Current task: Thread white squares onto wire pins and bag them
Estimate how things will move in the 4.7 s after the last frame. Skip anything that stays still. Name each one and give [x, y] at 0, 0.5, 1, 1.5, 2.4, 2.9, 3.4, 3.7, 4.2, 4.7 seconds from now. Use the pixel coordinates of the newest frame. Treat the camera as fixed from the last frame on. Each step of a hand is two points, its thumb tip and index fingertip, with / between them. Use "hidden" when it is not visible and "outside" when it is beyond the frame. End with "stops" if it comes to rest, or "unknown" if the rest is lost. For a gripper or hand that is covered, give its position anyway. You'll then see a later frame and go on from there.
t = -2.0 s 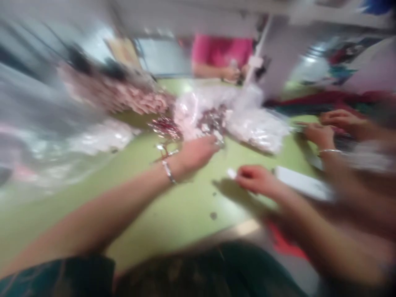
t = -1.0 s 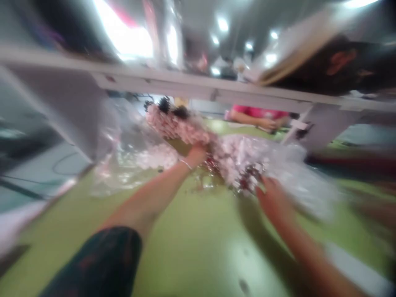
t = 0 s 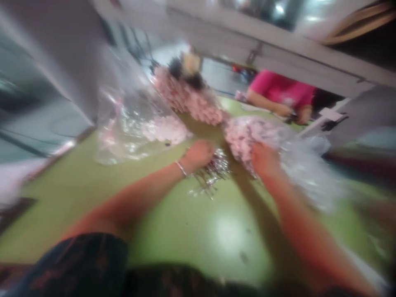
clear bag of threaded pins: [278, 157] [284, 164] stops
clear bag of white squares: [136, 120] [136, 120] [140, 121] [143, 122] [137, 131] stops
small white square: hidden hidden hidden hidden hidden hidden [181, 176] [192, 187] [196, 200] [188, 228]
red wire pin: hidden hidden hidden hidden hidden hidden [201, 177] [202, 192] [202, 201] [203, 229]
left hand: [216, 149]/[214, 150] [173, 167]/[175, 169] unknown
right hand: [256, 150]/[250, 145] [204, 192]/[202, 183] [208, 180]/[205, 171] [208, 176]/[205, 168] [238, 178]/[235, 180] [207, 172]/[206, 175] [204, 177]/[204, 179] [207, 192]/[207, 196] [206, 201]/[206, 207] [211, 197]/[210, 202]

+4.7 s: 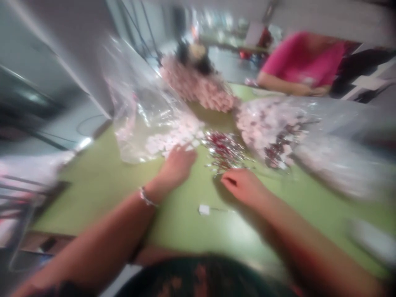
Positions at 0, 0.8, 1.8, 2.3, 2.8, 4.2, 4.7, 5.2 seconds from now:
small white square: hidden [198, 167] [205, 169] [211, 179] [199, 187] stops
red wire pin: hidden hidden [213, 173] [216, 177] [210, 208] stops
left hand: [191, 159]/[197, 158] [200, 162]/[200, 164] [204, 164]/[204, 167] [210, 181]/[209, 179] [201, 175]/[194, 182] [202, 162]/[200, 167] [202, 163]/[200, 170] [207, 169]/[203, 175]
right hand: [225, 181]/[225, 187] [221, 163]/[217, 165] [215, 177]/[217, 185] [214, 182]/[217, 190] [224, 164]/[224, 165] [217, 180]/[219, 189] [220, 179]/[215, 181] [220, 178]/[221, 186]

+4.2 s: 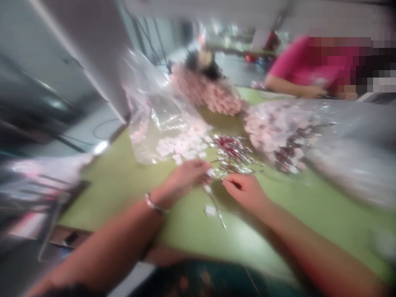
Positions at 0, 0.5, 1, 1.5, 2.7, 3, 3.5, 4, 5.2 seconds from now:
small white square: [211, 172] [209, 172] [214, 178] [211, 176] [213, 181] [216, 182] [216, 187] [216, 186] [201, 225]
red wire pin: [221, 179] [222, 178] [223, 179] [222, 181] [220, 183] [223, 181] [221, 186] [221, 187] [221, 223]
left hand: [211, 165]/[208, 170] [211, 166]/[208, 172] [216, 172]/[211, 178] [215, 171]/[213, 179] [216, 175]/[212, 184] [219, 180]/[217, 184] [220, 184]/[215, 189] [220, 184]/[214, 187] [188, 164]/[183, 170]
right hand: [226, 183]/[228, 193] [229, 182]/[224, 184] [229, 181]/[229, 189] [227, 184]/[231, 195] [225, 187]/[227, 196] [226, 185]/[229, 194] [222, 189]/[227, 196] [222, 191]/[228, 200] [230, 173]/[224, 170]

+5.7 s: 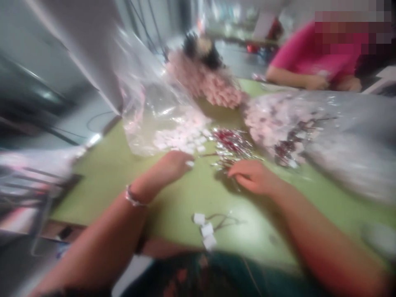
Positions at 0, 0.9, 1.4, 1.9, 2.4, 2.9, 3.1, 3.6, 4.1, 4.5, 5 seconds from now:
small white square: [190, 163] [211, 166] [215, 174] [210, 195] [206, 205] stops
small white square: hidden hidden hidden hidden hidden [196, 152] [199, 154] [200, 154] [206, 160] [209, 169] [202, 202]
red wire pin: [225, 172] [221, 169] [220, 174] [217, 196] [224, 202] [224, 202] [224, 202] [224, 202] [224, 202] [224, 202] hidden
red wire pin: hidden hidden hidden hidden hidden hidden hidden [210, 157] [214, 164] [216, 168] [222, 208]
left hand: [189, 166]/[194, 166] [213, 171]/[213, 166] [215, 180]/[214, 175] [203, 156]/[206, 150] [193, 158]/[197, 155] [197, 155]/[198, 152] [198, 154]/[200, 151] [201, 153]/[201, 148] [205, 160]/[204, 158] [207, 172]/[207, 170] [187, 162]/[188, 165]
right hand: [238, 173]/[230, 179] [227, 171]/[226, 176] [225, 175]/[225, 181] [219, 187]/[223, 196] [231, 164]/[232, 168] [222, 163]/[220, 166] [210, 163]/[211, 164] [217, 160]/[215, 164] [215, 167]/[216, 174] [215, 174]/[220, 182] [211, 162]/[210, 166]

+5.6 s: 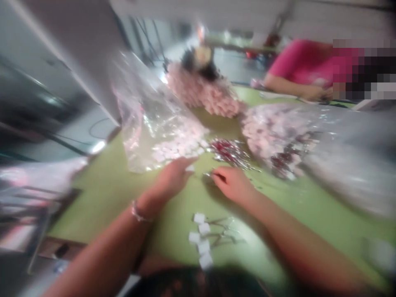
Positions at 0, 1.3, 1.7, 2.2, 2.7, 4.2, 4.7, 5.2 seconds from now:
small white square: [190, 168] [204, 174] [206, 179] [206, 182] [207, 178] [209, 218] stops
small white square: hidden hidden hidden hidden hidden [200, 172] [203, 175] [206, 178]
red wire pin: [209, 174] [212, 179] [212, 181] [212, 182] [212, 180] [225, 229] stops
red wire pin: hidden hidden hidden hidden hidden [224, 176] [213, 176] [214, 178]
left hand: [191, 170]/[195, 162] [204, 177]/[203, 173] [206, 181]/[204, 177] [208, 183]/[205, 182] [206, 178]/[205, 176] [200, 169]/[199, 171] [204, 172]/[204, 173] [204, 176]/[205, 175]
right hand: [215, 176]/[215, 182] [214, 183]/[218, 188] [213, 183]/[217, 192] [211, 184]/[217, 193] [211, 182]/[216, 191] [231, 179]/[232, 181] [218, 180]/[218, 183] [219, 179]/[221, 185]

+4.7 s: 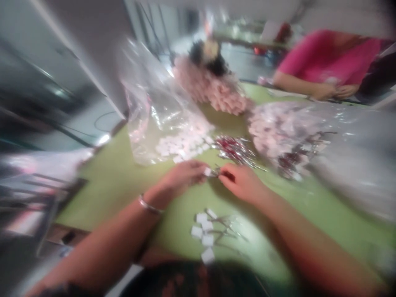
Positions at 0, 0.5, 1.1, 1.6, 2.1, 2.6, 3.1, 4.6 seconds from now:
small white square: [208, 172] [210, 175] [213, 183] [206, 206] stops
small white square: hidden hidden hidden hidden [182, 160] [186, 167] [200, 172] [209, 175]
red wire pin: [217, 172] [218, 175] [217, 180] [223, 206] stops
left hand: [209, 168]/[209, 169] [208, 172]/[209, 171] [216, 180]/[214, 182] [185, 162]/[182, 160] [184, 163]/[183, 157] [188, 169]/[188, 167] [198, 175]/[207, 167] [208, 172]/[207, 172]
right hand: [222, 177]/[222, 180] [224, 176]/[225, 182] [220, 181]/[223, 187] [232, 168]/[233, 174] [226, 166]/[227, 168] [223, 172]/[225, 179] [224, 172]/[224, 177] [221, 184]/[223, 191]

